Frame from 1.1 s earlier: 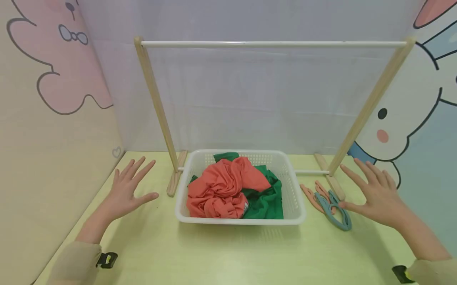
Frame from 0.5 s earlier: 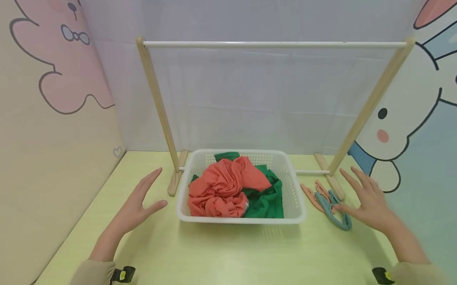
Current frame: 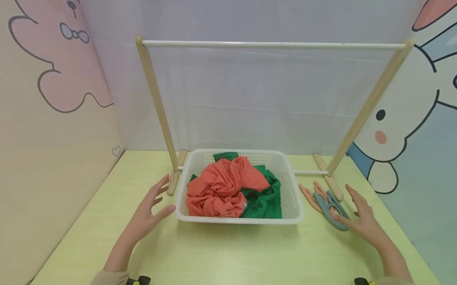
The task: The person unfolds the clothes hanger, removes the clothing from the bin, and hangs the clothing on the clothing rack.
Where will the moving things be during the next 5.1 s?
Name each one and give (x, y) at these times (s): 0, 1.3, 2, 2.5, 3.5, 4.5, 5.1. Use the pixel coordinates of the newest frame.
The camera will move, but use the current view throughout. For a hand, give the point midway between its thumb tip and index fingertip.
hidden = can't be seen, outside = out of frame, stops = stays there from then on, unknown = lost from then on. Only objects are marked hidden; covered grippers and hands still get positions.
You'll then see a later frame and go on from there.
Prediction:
blue folding clothes hanger: (331, 211) (331, 211) (331, 209) (328, 206) (324, 217) (322, 192) (284, 184)
left hand: (170, 191) (180, 203) stops
right hand: (339, 199) (343, 208) (335, 209) (334, 211) (334, 217) (333, 193) (294, 185)

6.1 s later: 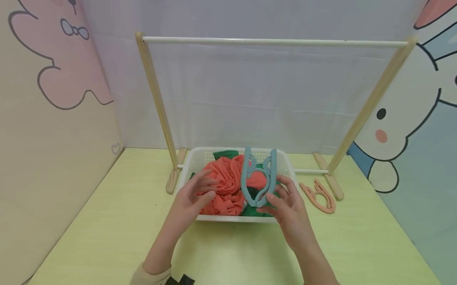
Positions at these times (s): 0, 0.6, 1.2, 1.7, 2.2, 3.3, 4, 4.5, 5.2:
blue folding clothes hanger: (258, 179) (252, 188) (252, 205) (247, 202) (250, 189) (251, 195) (250, 183) (250, 173) (248, 170)
left hand: (212, 182) (237, 180) (239, 190) (217, 171) (205, 172) (220, 198) (219, 189) (220, 183) (221, 187)
right hand: (267, 184) (264, 185) (264, 188) (280, 179) (294, 178) (291, 186) (289, 190) (286, 190) (280, 192)

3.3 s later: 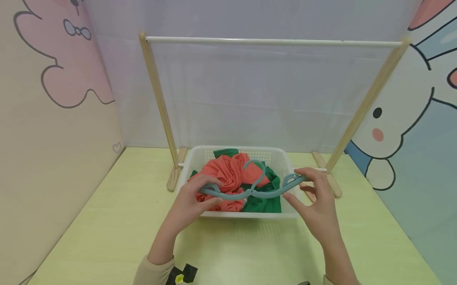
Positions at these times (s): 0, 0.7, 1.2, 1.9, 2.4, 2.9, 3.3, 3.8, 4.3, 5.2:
blue folding clothes hanger: (251, 192) (250, 180) (250, 170) (248, 167) (246, 170) (243, 174) stops
left hand: (221, 195) (220, 186) (220, 180) (222, 184) (222, 188) (227, 192) stops
right hand: (290, 182) (289, 187) (285, 186) (279, 188) (278, 190) (273, 190) (272, 191) (273, 194) (278, 187) (289, 180)

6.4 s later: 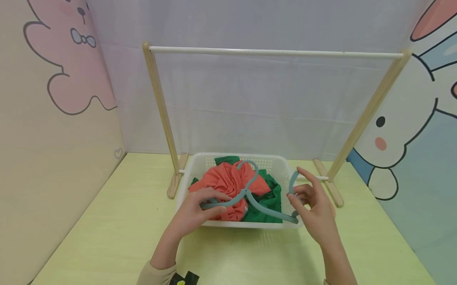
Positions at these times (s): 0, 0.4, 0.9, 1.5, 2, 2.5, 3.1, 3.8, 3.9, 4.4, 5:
blue folding clothes hanger: (246, 191) (245, 190) (245, 193) (241, 191) (235, 184) (233, 183) (241, 185) (248, 186) (249, 187) stops
left hand: (227, 207) (225, 205) (225, 207) (221, 204) (217, 200) (217, 199) (224, 202) (219, 198) (218, 198) (212, 191) (201, 181)
right hand: (291, 182) (302, 183) (302, 194) (308, 202) (312, 210) (309, 213) (289, 211) (292, 213) (293, 213) (295, 213) (299, 213)

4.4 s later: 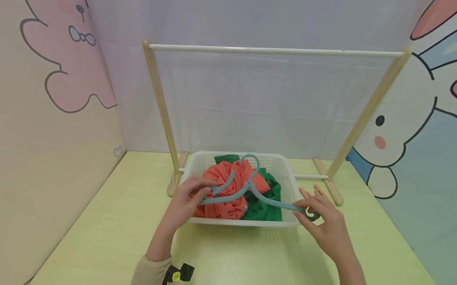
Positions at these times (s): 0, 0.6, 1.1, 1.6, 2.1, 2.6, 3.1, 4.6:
blue folding clothes hanger: (249, 184) (252, 184) (248, 194) (246, 195) (255, 182) (257, 182) (261, 180) (265, 173)
left hand: (213, 189) (201, 178) (204, 186) (200, 185) (185, 174) (188, 180) (187, 181) (187, 186)
right hand: (295, 210) (299, 210) (296, 215) (295, 214) (302, 208) (304, 207) (306, 206) (304, 201)

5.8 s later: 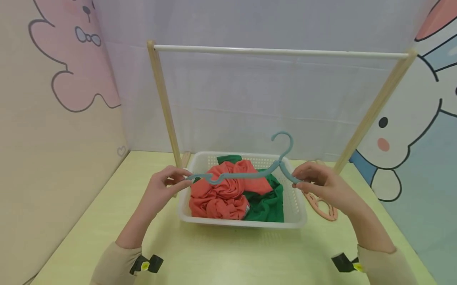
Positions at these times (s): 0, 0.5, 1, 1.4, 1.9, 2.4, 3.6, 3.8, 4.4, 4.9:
blue folding clothes hanger: (278, 162) (294, 150) (301, 145) (306, 142) (311, 138) (311, 137) (308, 139) (311, 138) (318, 136) (318, 136)
coral red shirt: (226, 190) (226, 190) (228, 189) (225, 190) (218, 176) (223, 182) (225, 187) (225, 185) (218, 171) (219, 186)
left hand: (189, 179) (206, 192) (220, 208) (213, 188) (202, 128) (214, 145) (205, 172) (208, 161) (215, 124) (212, 160)
right hand: (295, 180) (310, 170) (315, 165) (319, 163) (324, 160) (323, 159) (320, 161) (322, 160) (328, 158) (328, 159)

